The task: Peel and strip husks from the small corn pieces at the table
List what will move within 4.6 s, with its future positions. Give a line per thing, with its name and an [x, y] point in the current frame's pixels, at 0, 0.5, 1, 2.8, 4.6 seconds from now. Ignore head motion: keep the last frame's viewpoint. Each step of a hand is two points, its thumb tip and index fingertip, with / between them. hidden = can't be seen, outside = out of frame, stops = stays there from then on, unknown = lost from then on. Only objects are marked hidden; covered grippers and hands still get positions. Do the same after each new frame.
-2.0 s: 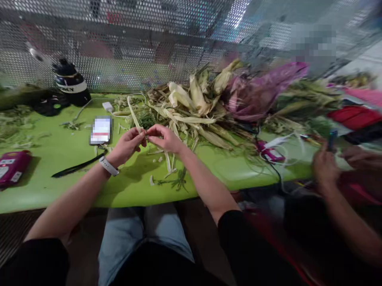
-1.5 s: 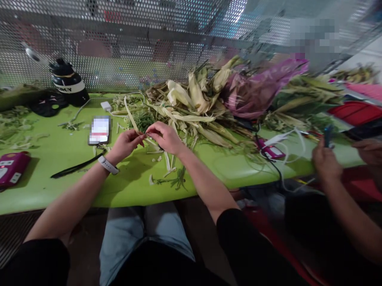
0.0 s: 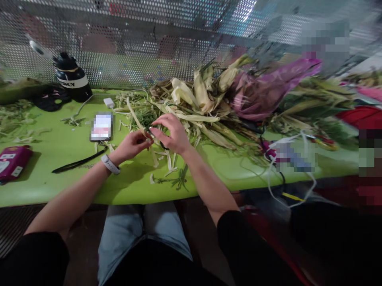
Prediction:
pale corn husk strip: [146, 135] [154, 140] [147, 135] [145, 130] [146, 131]
left hand: [154, 144]/[152, 141] [161, 150]/[155, 157] [148, 130]/[149, 135] [150, 132]/[150, 138] [151, 136]/[152, 137]
right hand: [151, 132]/[151, 128] [150, 126]/[151, 131] [153, 131]/[160, 139] [148, 126]/[146, 128] [152, 124]/[148, 126]

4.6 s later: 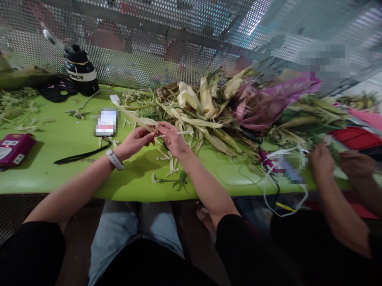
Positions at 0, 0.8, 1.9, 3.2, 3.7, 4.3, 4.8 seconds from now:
pale corn husk strip: [153, 130] [157, 142] [152, 133] [150, 125] [141, 118] [148, 129] [150, 129]
left hand: [158, 134]/[158, 136] [164, 150]/[159, 156] [155, 132]/[157, 137] [150, 125]/[153, 127] [147, 123]/[145, 119] [148, 131]/[153, 131] [154, 131]/[153, 129]
right hand: [160, 123]/[155, 124] [152, 131]/[152, 133] [161, 124]/[165, 131] [166, 124]/[170, 128] [147, 138]/[150, 141] [162, 125]/[157, 118] [156, 132]/[156, 135]

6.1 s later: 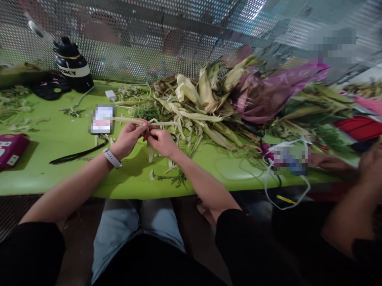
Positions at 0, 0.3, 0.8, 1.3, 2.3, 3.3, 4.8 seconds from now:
pale corn husk strip: [144, 123] [145, 125] [139, 120] [146, 125] [136, 118] [145, 124] [144, 125]
left hand: [149, 124]/[148, 124] [150, 126]/[148, 126] [142, 119]/[139, 120] [149, 127]/[149, 125] [142, 120]/[138, 119] [151, 129]/[149, 127] [146, 134]/[150, 128]
right hand: [144, 137]/[146, 143] [144, 140]/[144, 146] [145, 133]/[149, 137] [150, 126]/[153, 130] [149, 129]/[151, 118] [154, 123]/[155, 116] [152, 125]/[154, 127]

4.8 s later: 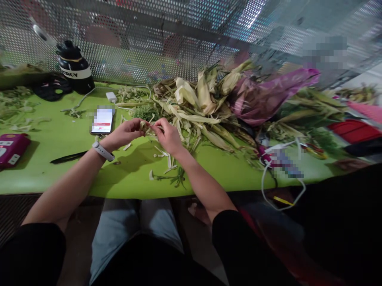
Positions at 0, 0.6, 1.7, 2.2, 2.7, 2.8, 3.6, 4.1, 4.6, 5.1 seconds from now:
pale corn husk strip: [144, 126] [139, 121] [146, 125] [151, 129] [156, 144] [158, 145] [150, 128] [151, 130] [144, 123] [143, 121]
left hand: [146, 134]/[150, 129] [141, 123]/[137, 121] [149, 132]/[142, 125] [153, 139]/[151, 134] [159, 153]/[154, 157] [161, 155]/[155, 159] [155, 129]/[151, 135] [156, 132]/[153, 139] [152, 127]/[147, 131] [151, 129]/[149, 126]
right hand: [151, 126]/[154, 128] [159, 121]/[162, 114] [150, 130]/[155, 136] [149, 128]/[151, 126] [151, 128]/[151, 128] [152, 125]/[152, 125] [162, 116]/[159, 128] [160, 117]/[164, 122] [153, 124]/[159, 131] [156, 122]/[160, 129]

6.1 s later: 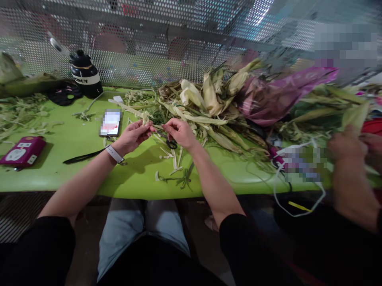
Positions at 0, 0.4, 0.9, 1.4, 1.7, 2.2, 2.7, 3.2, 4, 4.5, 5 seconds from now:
pale corn husk strip: [147, 121] [147, 121] [149, 123] [147, 122] [149, 127] [149, 127] [151, 133] [155, 139] [157, 139] [155, 136] [152, 124]
left hand: [151, 125]/[151, 127] [151, 123]/[154, 121] [153, 124]/[157, 120] [151, 122]/[155, 119] [153, 126]/[154, 128] [154, 126]/[150, 128] [159, 135]/[157, 142] [164, 150]/[160, 154] [161, 136]/[161, 144] [160, 135]/[159, 140] [153, 124]/[156, 123]
right hand: [162, 126]/[167, 131] [156, 130]/[160, 131] [146, 143]/[149, 146] [145, 154]/[148, 156] [158, 124]/[161, 140] [157, 126]/[161, 139] [158, 128]/[161, 136] [154, 133]/[153, 133] [161, 125]/[162, 136] [161, 125]/[167, 132] [148, 139]/[150, 141]

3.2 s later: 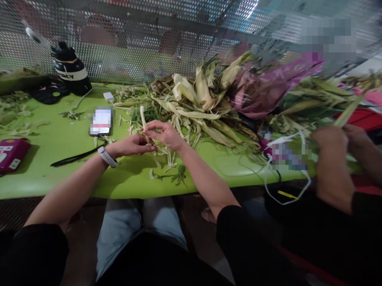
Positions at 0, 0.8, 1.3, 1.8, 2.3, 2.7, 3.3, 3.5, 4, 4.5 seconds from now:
pale corn husk strip: [147, 137] [150, 137] [147, 134] [143, 122] [142, 121] [140, 119] [144, 124] [147, 127] [148, 129] [145, 130]
left hand: [157, 148]/[154, 153] [153, 134]/[154, 142] [153, 133]/[152, 138] [145, 122]/[148, 120] [146, 121]/[148, 121] [141, 117]/[146, 122] [147, 125]/[145, 126] [152, 131]/[149, 134] [154, 134]/[151, 139] [158, 146]/[154, 144]
right hand: [145, 131]/[145, 131] [152, 122]/[155, 134] [153, 122]/[159, 129] [140, 137]/[143, 140] [141, 138]/[147, 142] [150, 124]/[153, 138] [155, 115]/[155, 131] [157, 113]/[150, 125] [149, 123]/[151, 122] [143, 132]/[144, 131]

